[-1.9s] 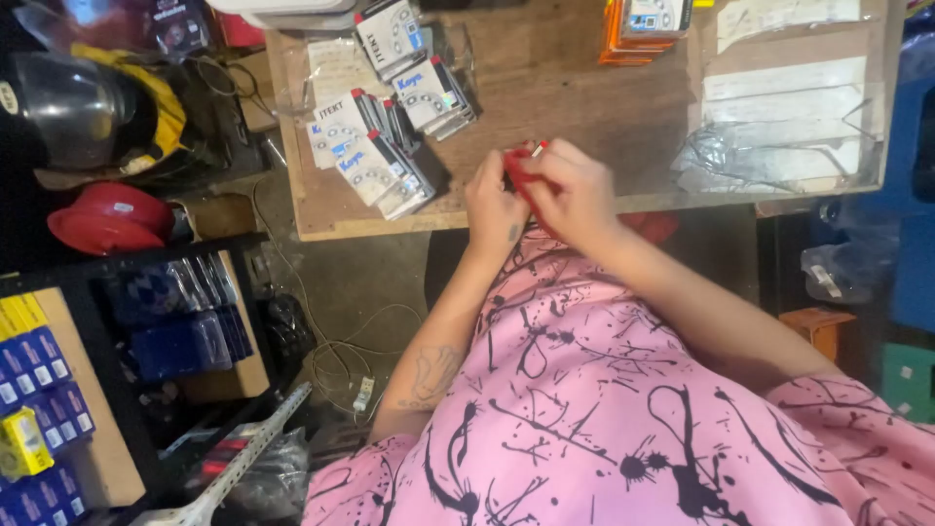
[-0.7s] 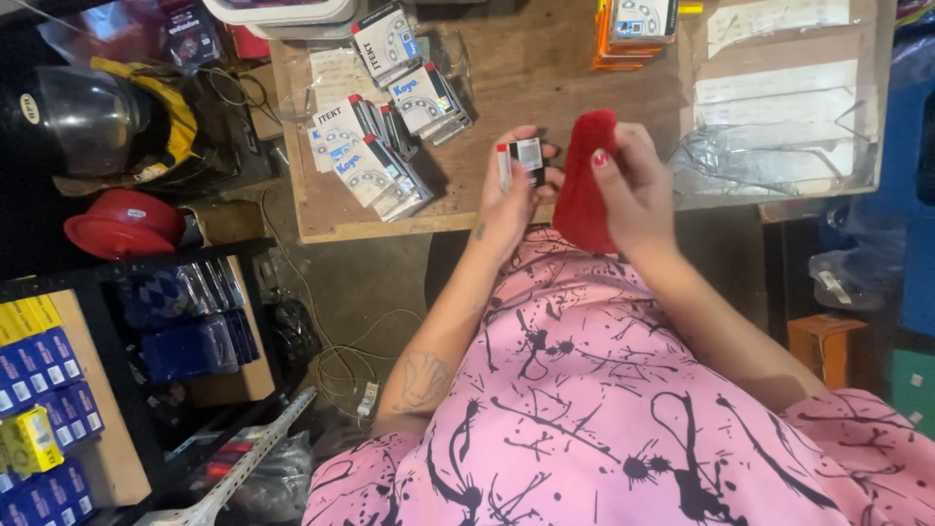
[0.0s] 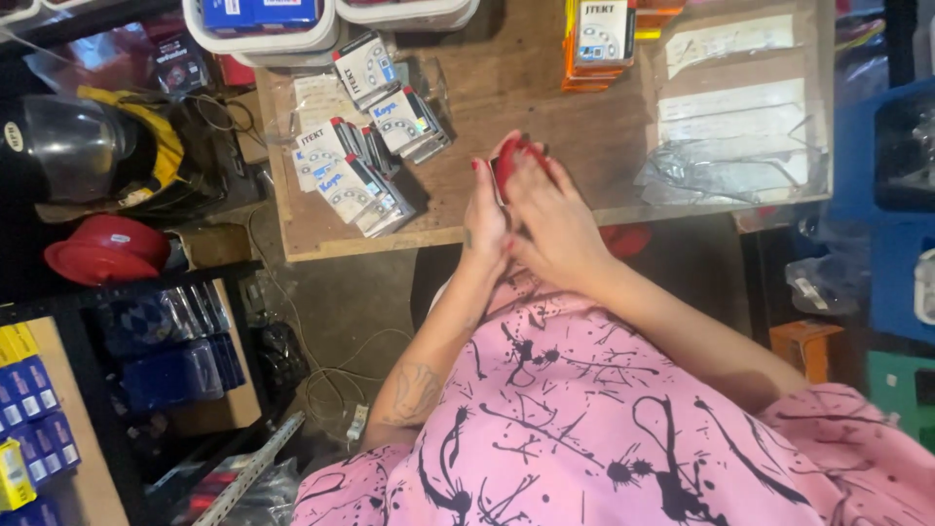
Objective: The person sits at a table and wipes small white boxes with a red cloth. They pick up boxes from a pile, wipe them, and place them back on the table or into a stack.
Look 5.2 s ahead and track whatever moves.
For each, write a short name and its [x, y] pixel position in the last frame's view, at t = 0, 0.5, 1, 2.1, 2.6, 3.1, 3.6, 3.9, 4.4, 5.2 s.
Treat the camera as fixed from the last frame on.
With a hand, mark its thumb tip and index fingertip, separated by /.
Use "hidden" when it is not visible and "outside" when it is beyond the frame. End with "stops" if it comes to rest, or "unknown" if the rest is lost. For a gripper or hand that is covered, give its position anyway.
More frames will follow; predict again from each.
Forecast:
red cloth: [507, 165] [561, 220] [594, 208] [594, 208] [594, 208] [583, 204] [615, 203] [643, 191] [592, 176] [592, 176]
white Koyo box: [497, 175] [543, 162] [562, 167] [640, 16] [652, 5] [623, 14] [623, 14] [623, 14] [634, 6] [647, 51]
white Koyo box: [400, 118] [400, 118] [400, 118] [400, 118] [400, 118] [413, 110] [468, 130] [482, 124] [497, 149] [511, 159]
left hand: [474, 155]/[512, 132] [548, 164]/[521, 139] [565, 183]/[523, 125] [586, 178]/[564, 116] [654, 94]/[614, 7] [516, 111]/[477, 59] [515, 142]/[510, 135] [520, 162]/[500, 138] [516, 172]/[493, 137] [526, 183]/[495, 147]
right hand: [496, 244]/[500, 169] [563, 205]/[586, 142] [580, 201]/[591, 120] [642, 68]/[658, 6] [663, 57]/[678, 19] [597, 174]/[604, 153] [629, 167]/[658, 145] [664, 144]/[676, 129] [612, 35]/outside [635, 90]/[691, 44]

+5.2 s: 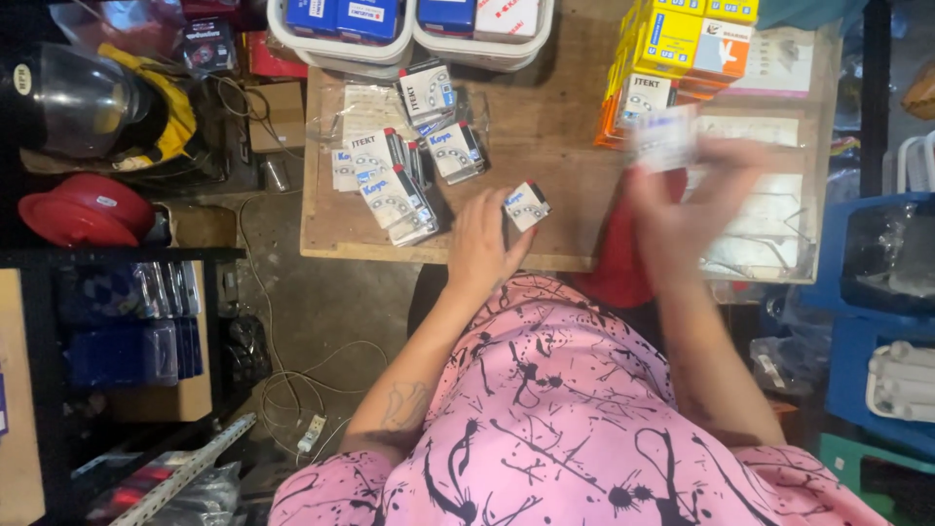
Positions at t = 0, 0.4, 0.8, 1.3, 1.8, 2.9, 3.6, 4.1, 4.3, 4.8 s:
white Koyo box: [663, 140] [510, 126] [503, 125] stops
white Koyo box: [526, 206] [524, 218] [532, 210] [530, 215] [527, 215] [468, 223] stops
white JTEKT box: [427, 91] [427, 91] [427, 91] [420, 106] [532, 124] [501, 177] [513, 180] stops
white Koyo box: hidden hidden hidden hidden [420, 102] [420, 102] [533, 138] [545, 142] [550, 114] [541, 158]
left hand: [530, 227]/[507, 189] [536, 235]/[513, 194] [533, 233]/[513, 191] [532, 237]/[507, 191] [530, 239]/[509, 197] [469, 244]/[469, 220] [473, 257]/[465, 229] [478, 256]/[461, 221] [480, 257]/[464, 223] [497, 252]/[471, 204]
right hand: [647, 170]/[702, 145] [497, 169]/[522, 146] [494, 135]/[482, 90] [435, 136]/[426, 55] [521, 145]/[542, 108] [476, 171]/[486, 141] [552, 130]/[524, 137] [553, 122]/[542, 122] [554, 125]/[550, 96] [546, 162]/[544, 139]

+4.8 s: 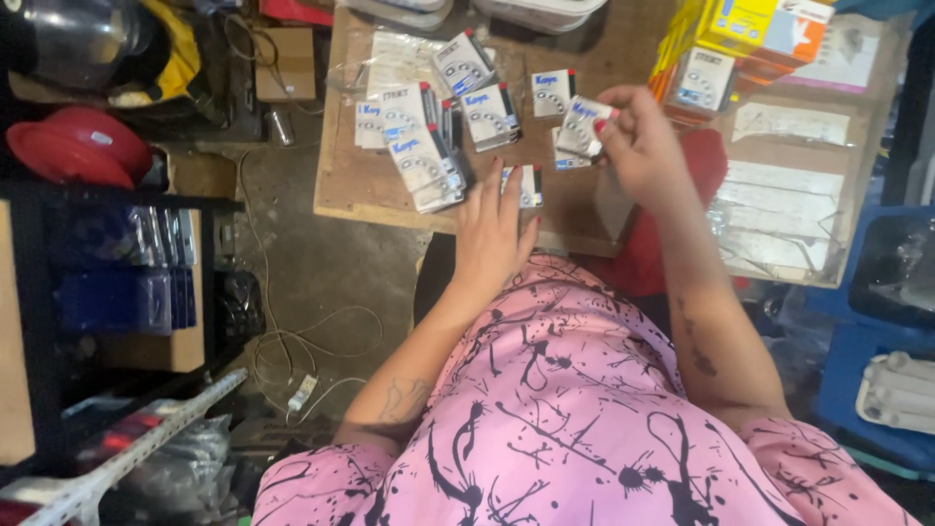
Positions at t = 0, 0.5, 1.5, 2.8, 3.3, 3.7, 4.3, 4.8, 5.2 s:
white Koyo box: [552, 92] [552, 92] [552, 92] [552, 92] [552, 92] [552, 92] [562, 90] [523, 171] [503, 174]
white Koyo box: [586, 127] [548, 209] [533, 206] [584, 229] [527, 202] [568, 169] [528, 181] hidden hidden
white JTEKT box: [703, 79] [703, 79] [767, 85] [698, 72] stops
left hand: [534, 219]/[516, 166] [576, 230]/[517, 154] [554, 228]/[523, 172] [581, 246]/[579, 218] [528, 216]/[506, 187] [525, 221]/[507, 197] [536, 231]/[534, 211] [534, 226]/[547, 202] [543, 219]/[563, 201]
right hand: [601, 129]/[602, 103] [616, 139]/[644, 151] [817, 99]/[782, 77] [587, 269]/[573, 176] [548, 238]/[558, 168] [558, 210]/[580, 153] [568, 122]/[570, 49] [532, 205]/[515, 154] [489, 143]/[485, 78]

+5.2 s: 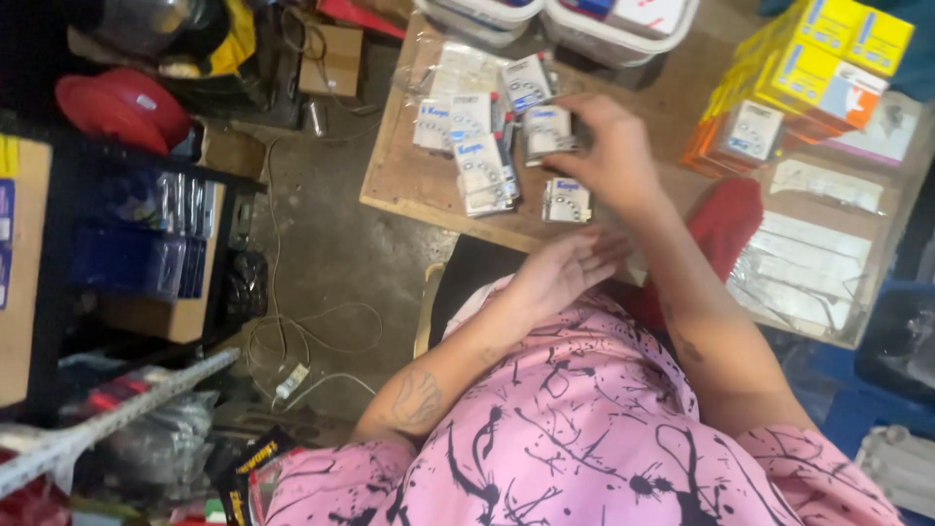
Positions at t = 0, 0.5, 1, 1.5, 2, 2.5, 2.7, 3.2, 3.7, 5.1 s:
white JTEKT box: [527, 80] [527, 80] [527, 80] [529, 70] [572, 66] [629, 163] [623, 158] [623, 102] stops
white Koyo box: [548, 130] [548, 127] [570, 126] [552, 128] stops
white JTEKT box: [472, 115] [472, 115] [472, 115] [472, 115] [472, 115] [472, 115] [472, 115] [472, 115] [535, 107] hidden
white Koyo box: hidden hidden hidden hidden [530, 77] [530, 77] [530, 77] [530, 77] [530, 77] [502, 71]
left hand: [589, 244]/[610, 230] [571, 208]/[607, 219] [566, 206]/[596, 209] [575, 231]/[588, 217] [567, 236]/[581, 218] [551, 234]/[560, 221] [551, 236]/[559, 222] [523, 226]/[450, 179] [522, 204]/[493, 171] [450, 69]/[484, 58]
right hand: [550, 164]/[560, 103] [541, 172]/[548, 97] [563, 169]/[573, 103] [533, 110]/[529, 21] [570, 107]/[576, 39] [631, 197]/[632, 138] [625, 192]/[632, 130] [545, 161]/[480, 101] [543, 148]/[544, 116] [564, 71]/[532, 20]

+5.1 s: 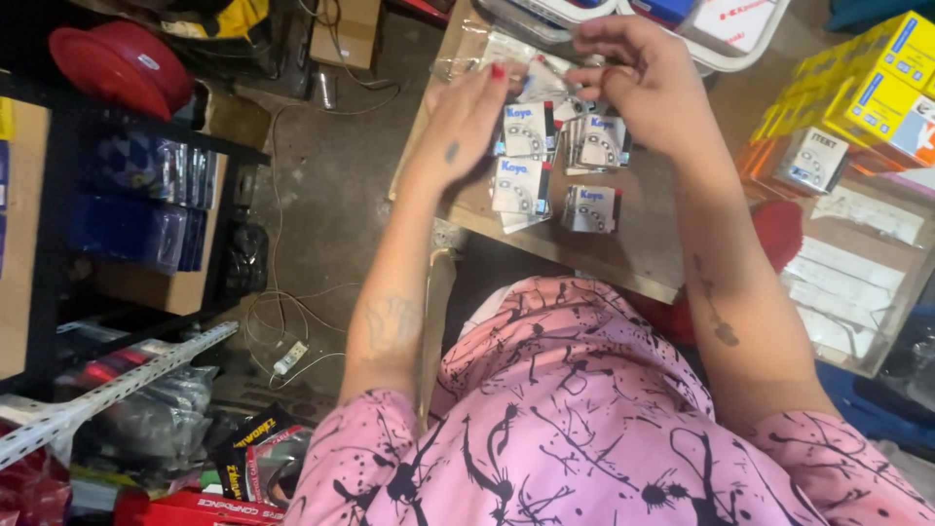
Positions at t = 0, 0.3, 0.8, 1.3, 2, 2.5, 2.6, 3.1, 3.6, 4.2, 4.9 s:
white Koyo box: [527, 129] [527, 129] [527, 129] [527, 129] [527, 129] [521, 108] [522, 96] [526, 79] stops
white Koyo box: hidden hidden hidden [468, 126] [479, 148] hidden hidden hidden [465, 129] [455, 134] hidden
white JTEKT box: hidden hidden hidden hidden hidden [515, 149] [515, 149] [515, 149] [514, 140] [675, 99] [690, 130]
white Koyo box: [544, 76] [565, 95] [560, 94] [516, 76] [518, 86] [511, 65] [506, 67] [486, 79] [468, 78] stops
left hand: [498, 74]/[526, 61] [519, 75]/[539, 91] [525, 70]/[505, 38] [482, 163]/[478, 99] [500, 90]/[500, 47] [513, 136]/[510, 79] [503, 113]/[504, 69] [498, 95]/[479, 39] [467, 160]/[462, 93] [468, 158]/[421, 97] [472, 186]/[467, 107]
right hand: [610, 83]/[585, 29] [628, 110]/[598, 91] [611, 98]/[598, 95] [561, 172]/[548, 103] [564, 134]/[558, 90] [558, 91]/[541, 66] [564, 101]/[554, 70] [544, 184]/[544, 148] [551, 181]/[522, 138] [664, 137]/[693, 110] [539, 183]/[508, 140]

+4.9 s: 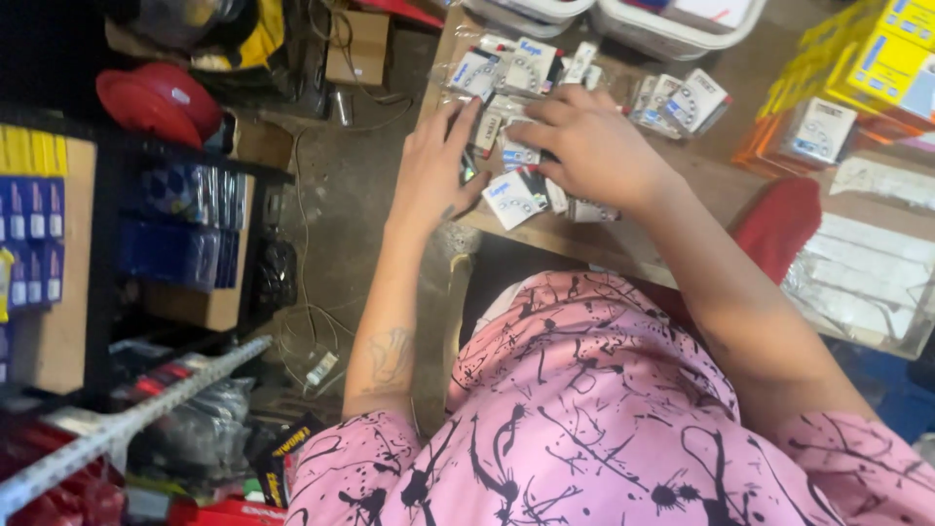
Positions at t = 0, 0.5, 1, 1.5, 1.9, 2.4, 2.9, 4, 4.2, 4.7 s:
white JTEKT box: [520, 143] [541, 130] [705, 102] [664, 103] [680, 98] stops
white JTEKT box: [486, 134] [478, 126] [469, 114] [671, 271] [692, 209] [663, 169] [678, 168] [678, 168] [678, 168] hidden
white JTEKT box: hidden hidden [517, 144] [517, 144] [517, 144] [517, 144] [518, 139] [416, 180] [447, 221] [482, 263]
small white box: hidden hidden hidden hidden hidden hidden hidden hidden [501, 144] [691, 174]
left hand: [482, 178]/[474, 101] [493, 150]/[455, 99] [474, 141]/[456, 82] [649, 294]/[680, 236] [665, 233]/[685, 196] [408, 167]/[400, 143] [455, 166]/[541, 125] [410, 173]/[410, 146] [439, 222]/[429, 195] [474, 277]/[473, 231]
right hand: [546, 171]/[514, 129] [547, 151]/[542, 97] [686, 129]/[722, 78] [648, 145]/[674, 64] [715, 212]/[736, 168] [650, 198]/[674, 166] [658, 215]/[656, 197] [537, 137]/[503, 136] [528, 154]/[499, 123] [692, 208]/[709, 163]

